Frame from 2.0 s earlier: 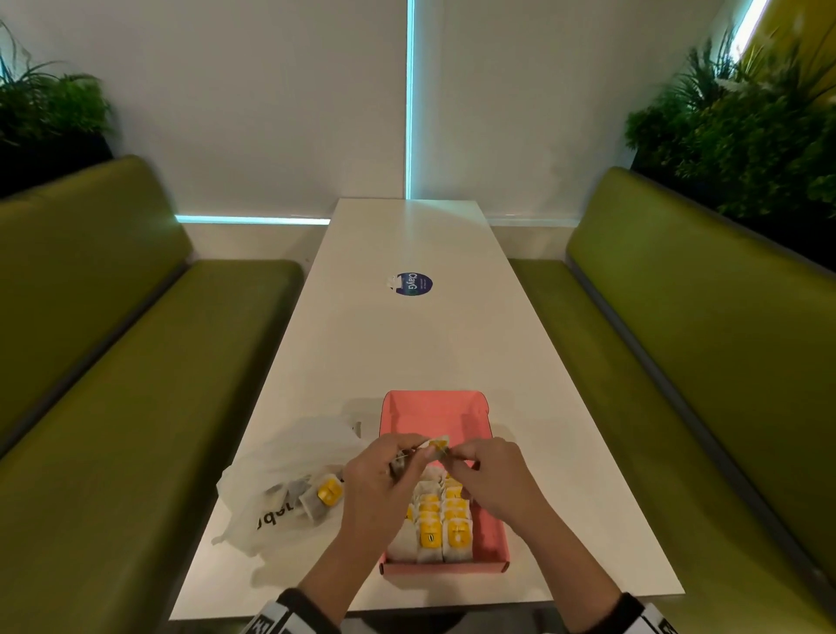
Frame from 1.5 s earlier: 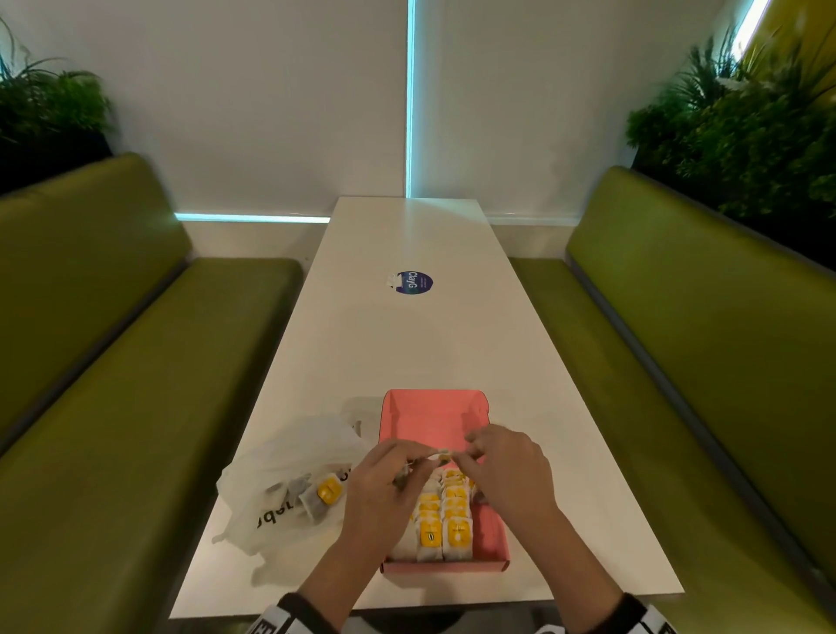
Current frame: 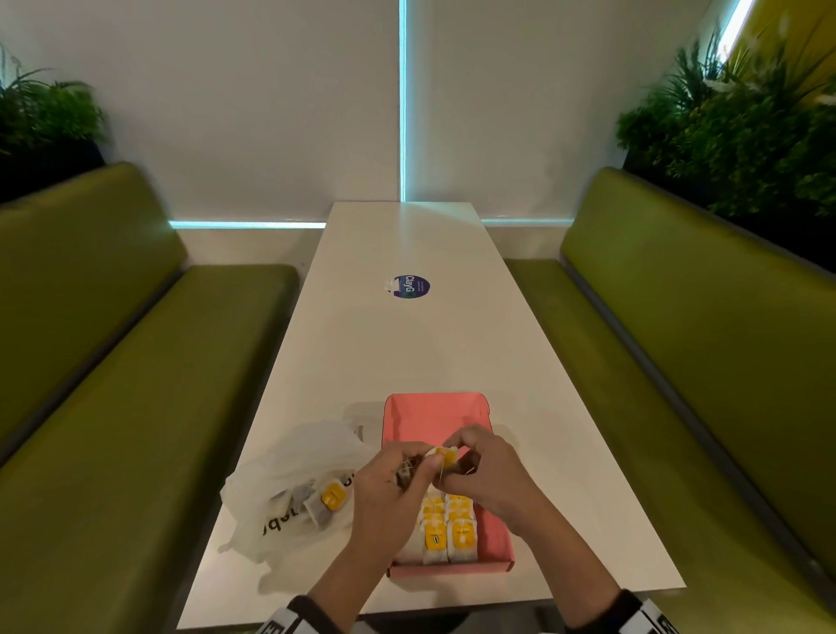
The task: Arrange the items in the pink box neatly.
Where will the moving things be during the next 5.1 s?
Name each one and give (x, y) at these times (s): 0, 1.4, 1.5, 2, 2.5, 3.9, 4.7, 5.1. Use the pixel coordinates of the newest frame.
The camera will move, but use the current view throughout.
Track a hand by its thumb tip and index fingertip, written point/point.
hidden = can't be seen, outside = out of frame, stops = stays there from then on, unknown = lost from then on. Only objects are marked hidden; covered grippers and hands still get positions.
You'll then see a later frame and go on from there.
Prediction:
tea bag with yellow tag: (444, 459) (491, 481) (489, 489) (484, 486) (479, 483) (478, 483) (482, 494) (485, 500)
tea bag with yellow tag: hidden hidden hidden hidden hidden hidden (438, 469) (448, 487)
left hand: (439, 455)/(436, 453) (464, 532)/(468, 511) (463, 536)/(465, 515) (451, 534)/(457, 517) (452, 528)/(459, 517) (447, 519)/(457, 481) (427, 477)/(432, 460) (407, 477)/(418, 469)
right hand: (435, 481)/(440, 459) (493, 479)/(494, 475) (492, 493)/(494, 489) (484, 485)/(474, 493) (484, 514)/(485, 473) (482, 478)/(484, 475) (443, 466)/(449, 460) (453, 492)/(448, 450)

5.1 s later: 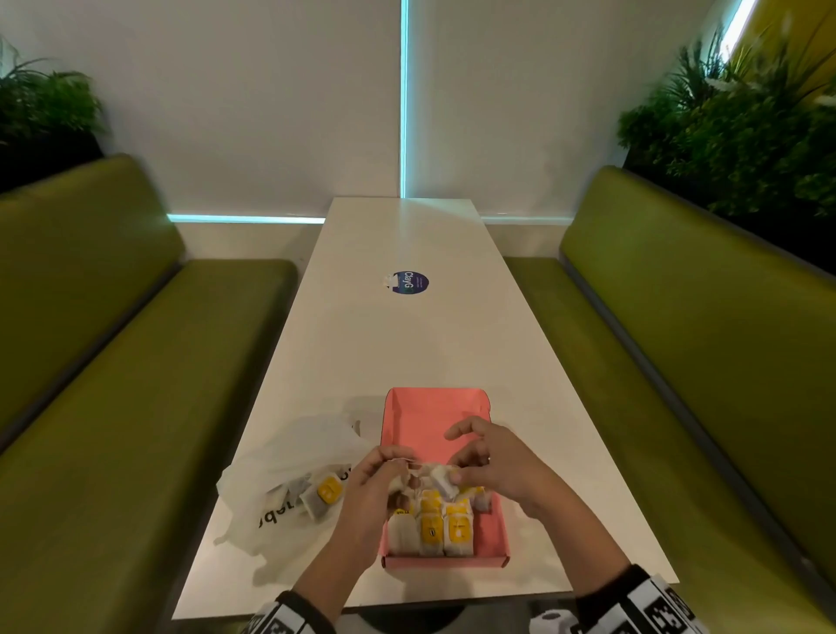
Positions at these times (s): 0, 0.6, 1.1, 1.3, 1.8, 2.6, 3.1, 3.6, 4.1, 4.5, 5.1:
tea bag with yellow tag: (444, 481) (451, 472) (437, 480) (430, 467) (435, 460) (421, 444) (435, 444) (427, 440) (434, 448) (450, 461) (485, 490)
left hand: (404, 471)/(414, 463) (414, 450)/(420, 447) (453, 492)/(450, 484) (445, 470)/(446, 480) (433, 451)/(434, 462) (417, 442)/(419, 439) (427, 454)/(423, 447) (417, 437)/(422, 434) (422, 439)/(423, 442) (439, 453)/(442, 455) (437, 515)/(426, 469)
right hand: (449, 486)/(445, 444) (469, 461)/(450, 456) (447, 477)/(444, 456) (436, 458)/(446, 437) (451, 434)/(469, 428) (437, 456)/(442, 473) (442, 445)/(435, 433) (428, 466)/(432, 447) (432, 467)/(443, 452) (444, 469)/(445, 437) (492, 488)/(487, 482)

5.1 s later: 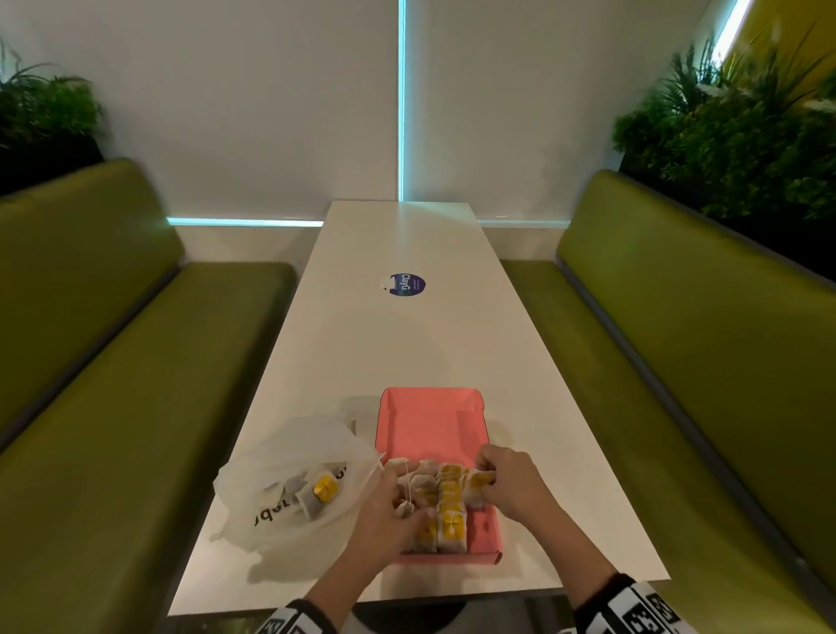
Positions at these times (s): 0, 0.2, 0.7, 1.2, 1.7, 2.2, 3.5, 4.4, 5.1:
tea bag with yellow tag: (404, 509) (405, 512) (412, 517) (412, 518) (412, 521) (414, 523) (407, 505) (469, 418) (433, 466)
left hand: (431, 512)/(421, 467) (433, 514)/(424, 469) (434, 537)/(418, 460) (436, 538)/(415, 460) (434, 541)/(425, 464) (439, 535)/(425, 464) (410, 521)/(412, 458) (408, 484)/(406, 470) (440, 479)/(432, 452)
right hand: (485, 485)/(480, 479) (485, 481)/(475, 484) (477, 480)/(462, 487) (480, 482)/(476, 484) (488, 498)/(473, 490) (494, 472)/(480, 468) (472, 489)/(460, 484) (482, 412)/(482, 421) (428, 457)/(432, 459)

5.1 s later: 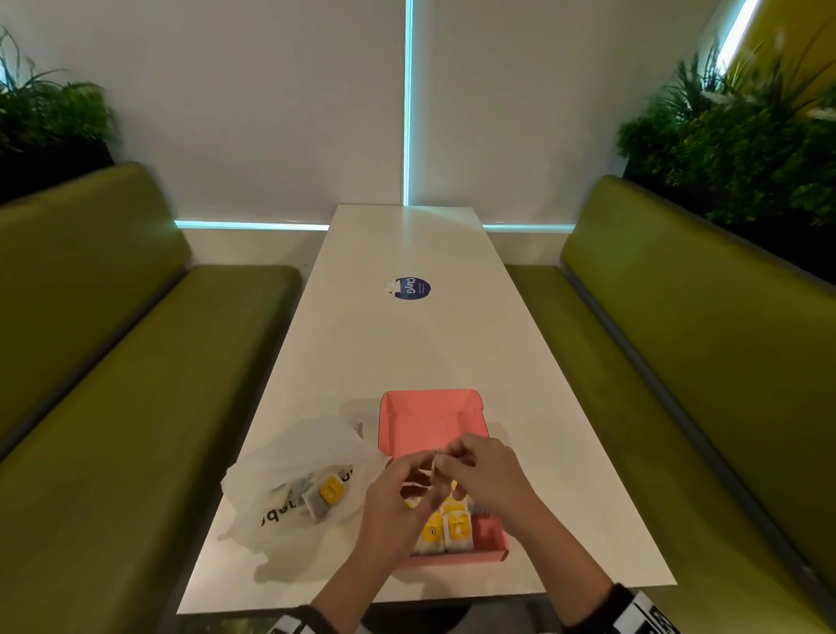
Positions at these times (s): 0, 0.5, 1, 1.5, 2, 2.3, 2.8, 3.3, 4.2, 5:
tea bag with yellow tag: (440, 468) (426, 470) (422, 469) (442, 473) (440, 467) (439, 468) (443, 474) (438, 469) (449, 455) (485, 481)
left hand: (447, 482)/(440, 454) (419, 466)/(420, 441) (417, 463)/(427, 452) (426, 477)/(435, 479) (432, 469)/(432, 468) (436, 469)/(437, 462) (437, 475)/(439, 469) (431, 465)/(431, 460) (439, 473)/(439, 461) (434, 509)/(433, 500)
right hand: (436, 460)/(439, 461) (424, 488)/(443, 460) (438, 469)/(442, 479) (431, 482)/(440, 482) (433, 490)/(425, 474) (439, 489)/(441, 474) (439, 491)/(435, 469) (446, 499)/(433, 473) (445, 474)/(449, 463) (492, 481)/(486, 479)

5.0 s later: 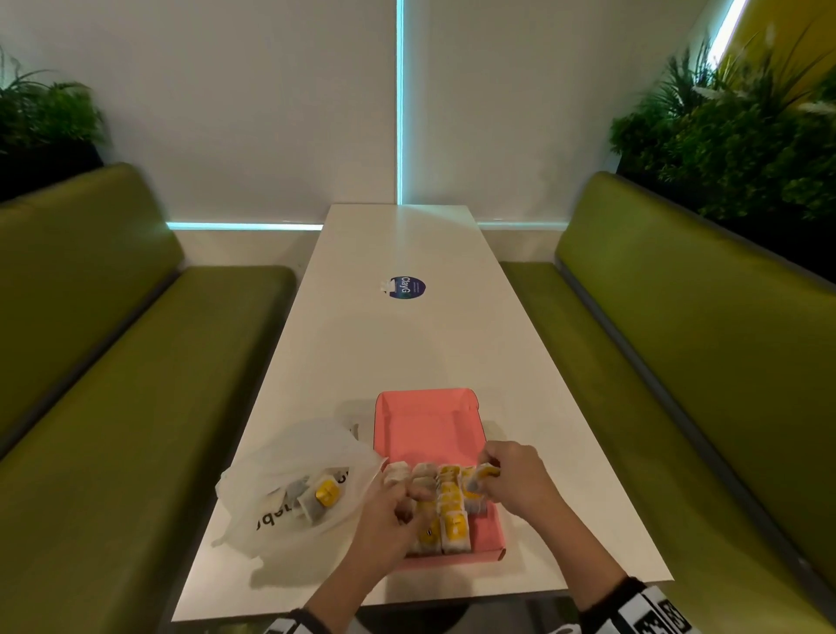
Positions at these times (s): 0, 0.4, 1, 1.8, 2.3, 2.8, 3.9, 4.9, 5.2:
tea bag with yellow tag: (481, 481) (470, 497) (474, 501) (471, 505) stops
white plastic bag: (291, 486) (291, 486) (291, 486) (291, 486) (295, 473) (300, 484) (303, 501) (309, 465) (313, 455)
bunch of tea bags: (315, 497) (315, 497) (315, 497) (315, 497) (315, 497) (313, 510) hidden (403, 415) (418, 417)
left hand: (430, 510)/(429, 500) (418, 547)/(437, 524) (425, 548)/(437, 532) (418, 542)/(437, 532) (310, 501)/(314, 506) (272, 505)/(266, 452) (255, 535)/(254, 461) (284, 497)/(253, 448) (283, 492)/(258, 436)
right hand: (488, 480)/(482, 479) (482, 521)/(474, 512) (487, 488)/(476, 464) (482, 497)/(466, 498) (361, 501)/(352, 505) (335, 485)/(328, 455) (336, 519)/(324, 483) (398, 428)/(410, 412) (408, 426)/(422, 411)

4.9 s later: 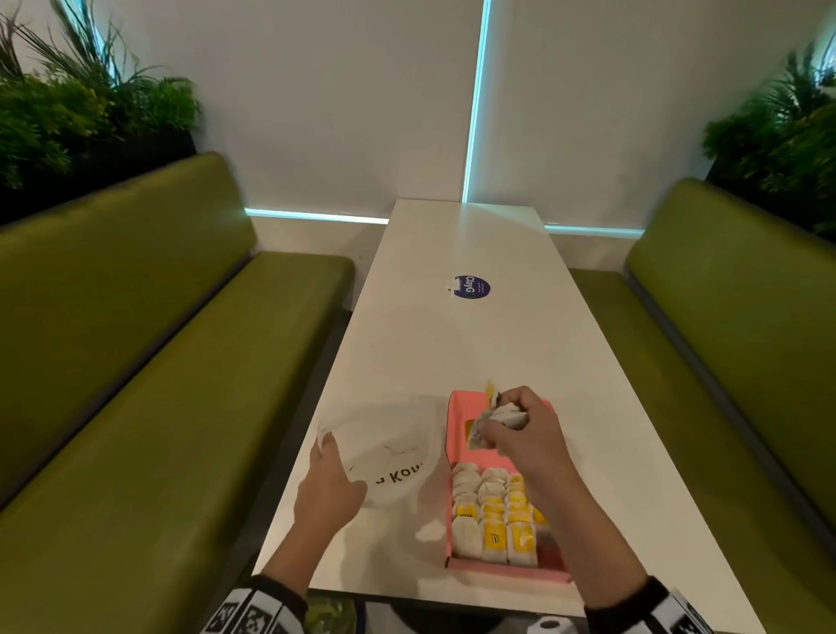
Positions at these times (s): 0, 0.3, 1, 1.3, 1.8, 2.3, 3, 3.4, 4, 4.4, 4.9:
white plastic bag: (381, 454) (386, 444) (375, 458) (355, 488) stops
bunch of tea bags: (496, 418) (511, 422) (517, 444) (512, 455) (483, 465) (478, 479) (471, 480) (473, 473) (446, 456) (480, 475) (483, 469)
tea bag with yellow tag: hidden hidden hidden hidden hidden hidden (496, 441) (514, 472) (521, 463) (514, 481) (513, 467)
left hand: (356, 481)/(329, 430) (357, 477)/(335, 419) (400, 500)/(383, 487) (408, 465)/(417, 462) (488, 439)/(504, 435) (480, 438)/(494, 449) (473, 436)/(485, 443) (501, 468)/(506, 470) (468, 443)/(474, 442) (511, 479)/(512, 454) (504, 470)/(504, 481)
right hand: (480, 430)/(495, 415) (490, 428)/(507, 415) (497, 457)/(512, 443) (491, 474)/(505, 455) (469, 484)/(466, 441) (491, 495)/(500, 440) (500, 452)/(511, 446) (508, 477)/(501, 446) (525, 461)/(530, 469) (521, 471)/(524, 472) (517, 480)/(514, 444)

